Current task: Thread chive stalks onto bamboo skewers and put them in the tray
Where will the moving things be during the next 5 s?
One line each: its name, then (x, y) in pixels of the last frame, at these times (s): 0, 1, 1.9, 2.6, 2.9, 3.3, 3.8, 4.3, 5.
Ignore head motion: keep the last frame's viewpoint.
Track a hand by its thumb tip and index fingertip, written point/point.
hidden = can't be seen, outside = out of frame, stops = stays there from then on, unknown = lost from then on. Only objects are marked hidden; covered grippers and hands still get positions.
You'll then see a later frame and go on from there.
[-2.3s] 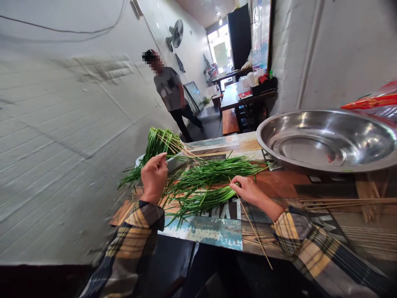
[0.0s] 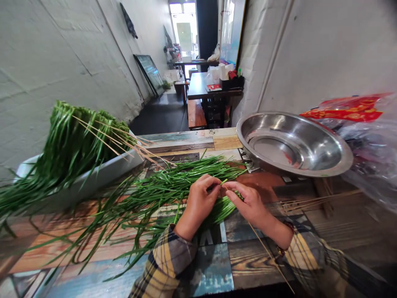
left hand: (219, 185)/(223, 188) (220, 187)/(223, 190) (219, 186)/(222, 188) (225, 189)/(227, 194) (221, 187)/(226, 187) (206, 183)/(212, 178) (209, 180)/(213, 179) (214, 185)/(214, 190) (219, 184)/(223, 185)
right hand: (228, 193)/(221, 189) (228, 193)/(220, 190) (229, 193)/(224, 181) (228, 190)/(228, 187) (228, 189)/(230, 190) (227, 191)/(230, 195) (227, 192)/(229, 195) (227, 192)/(227, 193) (232, 190)/(223, 186)

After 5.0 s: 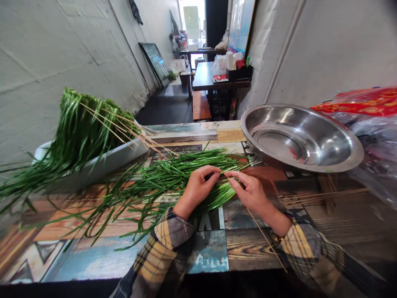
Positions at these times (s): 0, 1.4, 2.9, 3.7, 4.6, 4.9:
left hand: (219, 175)/(223, 175) (219, 175)/(224, 175) (220, 178)/(225, 180) (214, 172)/(220, 173) (200, 171)/(201, 175) (201, 167)/(203, 169)

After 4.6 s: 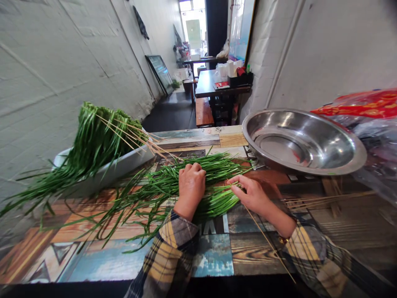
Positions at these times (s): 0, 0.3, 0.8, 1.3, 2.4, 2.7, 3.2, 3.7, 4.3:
left hand: (205, 175)/(205, 178) (205, 170)/(207, 173) (225, 180)/(227, 181) (222, 178)/(226, 181) (222, 179)/(226, 182) (223, 180)/(226, 183) (221, 180)/(224, 182) (223, 182)/(226, 185) (211, 173)/(215, 172)
right hand: (233, 187)/(228, 185) (233, 186)/(228, 185) (233, 186)/(227, 182) (234, 187)/(225, 182) (233, 186)/(226, 182) (232, 186)/(228, 177) (231, 186)/(228, 174) (231, 186)/(231, 177) (230, 188)/(228, 185)

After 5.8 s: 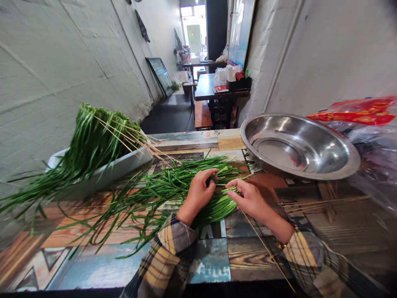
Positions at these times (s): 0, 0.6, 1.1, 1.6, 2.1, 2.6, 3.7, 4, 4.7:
left hand: (212, 181)/(219, 172) (223, 185)/(225, 182) (215, 181)/(218, 184) (215, 178)/(219, 179) (222, 182)/(225, 186) (219, 184)/(224, 185) (221, 184)/(225, 185) (220, 184)/(223, 186) (224, 187)/(227, 191)
right hand: (229, 191)/(226, 190) (229, 190)/(227, 187) (229, 191)/(227, 190) (229, 192)/(227, 189) (230, 191)/(226, 187) (230, 191)/(226, 187) (230, 190)/(228, 176) (230, 190)/(228, 179) (229, 190)/(228, 175)

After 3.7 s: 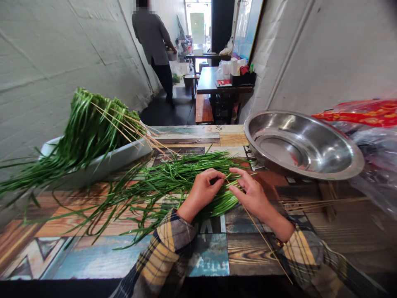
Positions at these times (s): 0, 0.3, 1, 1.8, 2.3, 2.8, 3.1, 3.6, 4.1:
left hand: (223, 179)/(227, 181) (221, 180)/(224, 182) (225, 182)/(229, 187) (220, 189)/(221, 188) (213, 180)/(222, 174) (222, 182)/(225, 181) stops
right hand: (231, 186)/(230, 172) (231, 186)/(229, 175) (231, 186)/(230, 171) (231, 198)/(233, 194) (229, 190)/(228, 186) stops

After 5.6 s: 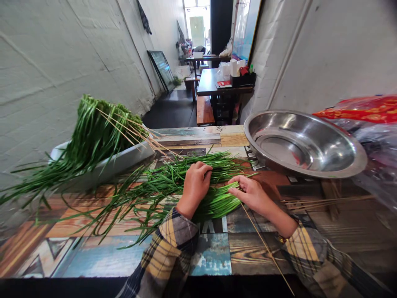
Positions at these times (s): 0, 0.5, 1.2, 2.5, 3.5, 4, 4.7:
left hand: (210, 171)/(214, 171) (214, 176)/(217, 176) (211, 170)/(213, 173) (207, 171)/(209, 168) (216, 174)/(219, 177) (218, 175)/(222, 176) (223, 180)/(227, 180)

